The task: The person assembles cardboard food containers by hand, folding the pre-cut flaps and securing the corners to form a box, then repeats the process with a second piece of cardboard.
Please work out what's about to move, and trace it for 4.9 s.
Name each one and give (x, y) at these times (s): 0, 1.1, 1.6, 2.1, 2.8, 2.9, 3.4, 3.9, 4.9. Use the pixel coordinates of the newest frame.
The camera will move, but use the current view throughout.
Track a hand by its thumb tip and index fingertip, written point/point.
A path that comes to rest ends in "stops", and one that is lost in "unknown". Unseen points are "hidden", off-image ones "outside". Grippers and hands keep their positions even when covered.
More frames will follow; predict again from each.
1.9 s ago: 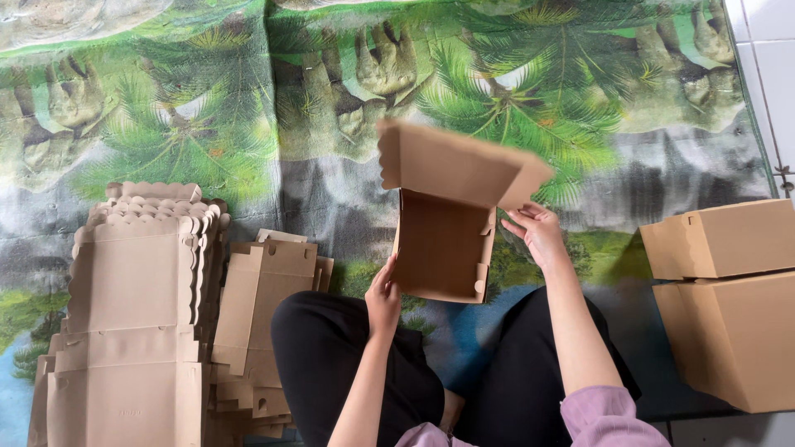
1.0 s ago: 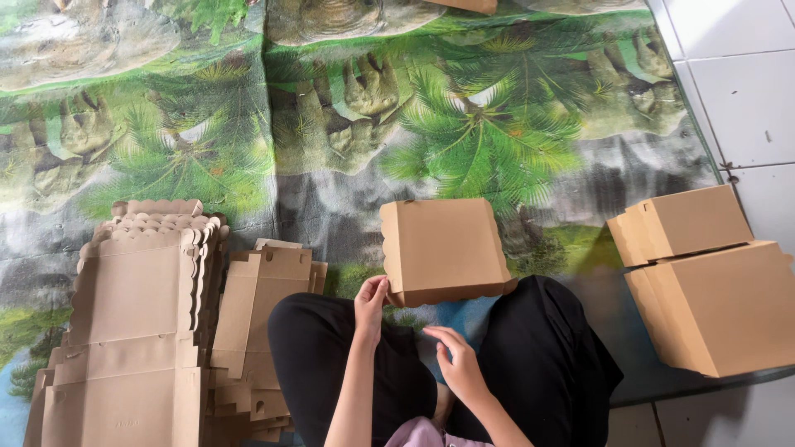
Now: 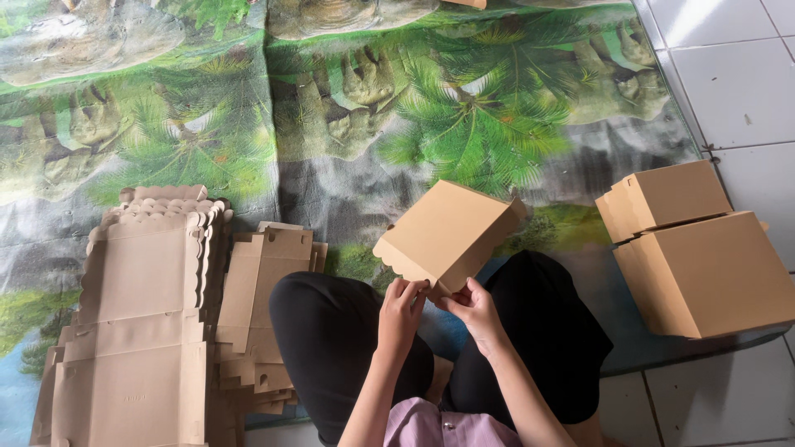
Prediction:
brown cardboard food box with scalloped lid: (448, 238) (463, 221) (468, 222) (458, 221) (452, 220) (449, 220) (454, 224) (439, 221) (448, 253)
left hand: (424, 294)/(426, 285) (450, 245)/(446, 244) (452, 239)/(447, 240) (447, 242)/(442, 240) (440, 258)/(428, 254) (451, 261)/(434, 250) (454, 254)/(438, 220) (436, 242)/(435, 235) (443, 265)/(413, 259)
right hand: (433, 299)/(444, 287) (461, 244)/(471, 244) (464, 247)/(470, 244) (459, 245)/(463, 242) (450, 248)/(446, 253) (456, 246)/(451, 249) (464, 214)/(460, 211) (459, 225)/(458, 234) (440, 255)/(441, 248)

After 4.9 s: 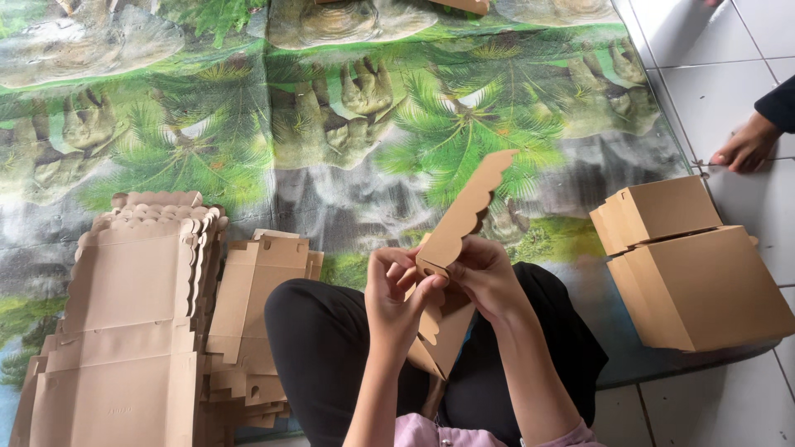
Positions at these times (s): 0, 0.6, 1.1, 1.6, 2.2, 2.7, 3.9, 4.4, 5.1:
brown cardboard food box with scalloped lid: (447, 263) (416, 259) (424, 255) (405, 249) (427, 246) (421, 245) (411, 232) (410, 248) (441, 240)
left hand: (442, 275)/(412, 269) (426, 255)/(409, 246) (398, 258)/(398, 254) (423, 270)/(412, 263) (420, 268)/(391, 244) (420, 266)/(392, 239) (432, 263)/(395, 220) (338, 221)/(329, 199) (395, 227)/(397, 234)
right hand: (439, 265)/(440, 259) (429, 232)/(427, 222) (422, 245)/(411, 242) (417, 246)/(417, 247) (417, 254)/(418, 251) (427, 251)/(420, 258) (434, 237)/(441, 243) (566, 208)/(570, 194) (494, 231)/(503, 228)

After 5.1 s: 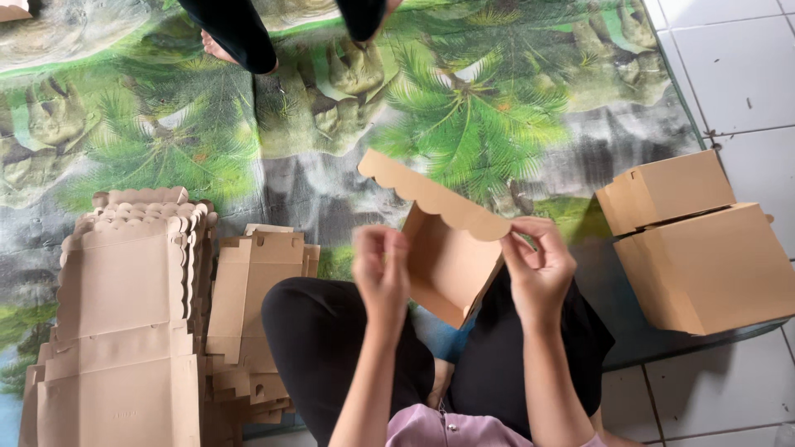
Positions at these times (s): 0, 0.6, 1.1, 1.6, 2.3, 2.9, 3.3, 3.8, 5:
brown cardboard food box with scalloped lid: (445, 242) (450, 247) (449, 252) (449, 252) (446, 257) (439, 254) (445, 254) (431, 244) (430, 278)
left hand: (394, 231)/(397, 239) (462, 259)/(452, 260) (464, 272)/(463, 263) (473, 276)/(469, 288) (475, 282)/(471, 279) (473, 286)/(471, 290) (461, 285)/(462, 283) (440, 280)/(436, 266) (418, 276)/(420, 284)
right hand: (502, 231)/(511, 228) (484, 253)/(491, 246) (477, 272)/(488, 262) (482, 273)/(494, 267) (482, 285)/(493, 271) (487, 278)/(490, 275) (479, 281)/(476, 276) (453, 281)/(454, 253) (448, 324)/(443, 286)

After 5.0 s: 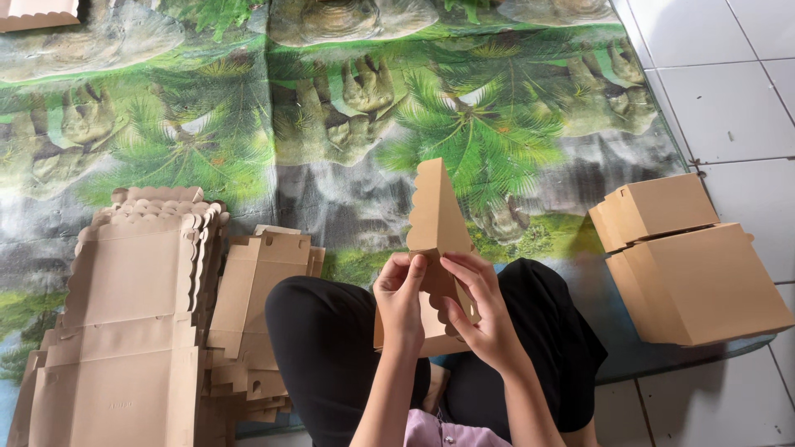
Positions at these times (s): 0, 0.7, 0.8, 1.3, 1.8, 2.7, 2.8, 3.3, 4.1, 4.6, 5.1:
brown cardboard food box with scalloped lid: (432, 258) (455, 256) (457, 250) (508, 244) (510, 232) (418, 198) (412, 200) (418, 202) (415, 221) (411, 231) (410, 232)
left hand: (421, 257)/(422, 266) (429, 243)/(420, 265) (437, 241)/(434, 258) (396, 270)/(386, 272) (418, 282)/(395, 262) (377, 253)/(338, 249) (387, 258)/(350, 267) (444, 287)/(415, 282) (377, 257)/(365, 239) (337, 243)/(361, 244) (365, 244)/(363, 245)
right hand: (448, 299)/(444, 263) (425, 314)/(468, 260) (441, 307)/(481, 255) (555, 271)/(575, 242) (543, 272)/(575, 250) (483, 233)/(486, 232) (474, 216)/(474, 217) (467, 184)/(467, 165) (467, 203)/(463, 209) (467, 223)/(451, 209) (453, 240)/(445, 230)

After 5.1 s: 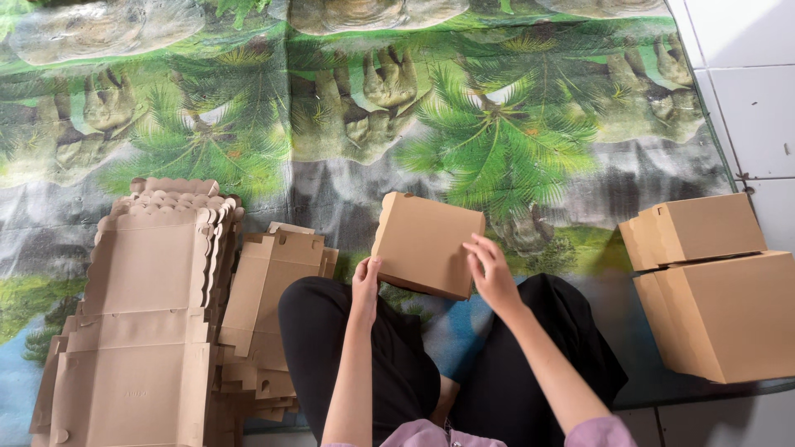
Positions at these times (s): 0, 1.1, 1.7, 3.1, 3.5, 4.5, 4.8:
left hand: (380, 256)/(378, 255) (396, 270)/(380, 269) (397, 270)/(385, 268) (404, 279)/(386, 270) (404, 281)/(387, 268) (405, 275)/(389, 266) (408, 275)/(390, 262)
right hand: (473, 257)/(464, 246) (467, 297)/(477, 261) (468, 283)/(486, 260) (475, 278)/(481, 266) (474, 283)/(481, 268) (460, 293)/(473, 256) (471, 283)/(476, 251)

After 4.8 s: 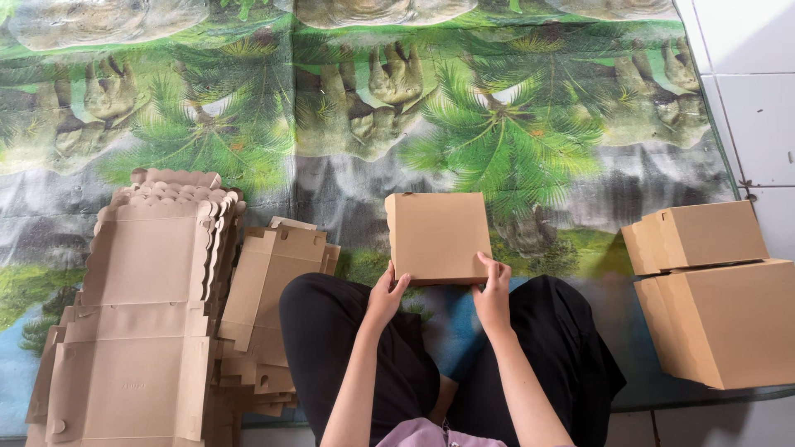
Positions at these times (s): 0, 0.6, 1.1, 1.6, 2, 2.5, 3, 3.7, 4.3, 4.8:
brown cardboard food box with scalloped lid: (439, 238) (436, 236) (433, 235) (432, 234) (435, 235) (440, 238) (448, 271) (445, 267) (444, 264) (442, 260)
left hand: (411, 275)/(393, 262) (395, 271)/(382, 275) (409, 261)/(396, 273) (408, 270)/(382, 275) (389, 263)/(383, 249) (397, 271)/(393, 257) (408, 270)/(404, 274) (406, 261)/(400, 242) (403, 254)/(397, 236) (398, 252)/(397, 242)
right hand: (474, 285)/(480, 253) (464, 286)/(475, 257) (458, 287)/(471, 257) (455, 289)/(466, 259) (454, 288)/(466, 258) (461, 281)/(480, 253) (488, 271)/(494, 275) (485, 263)/(490, 252) (481, 256)/(487, 244) (478, 261)/(482, 252)

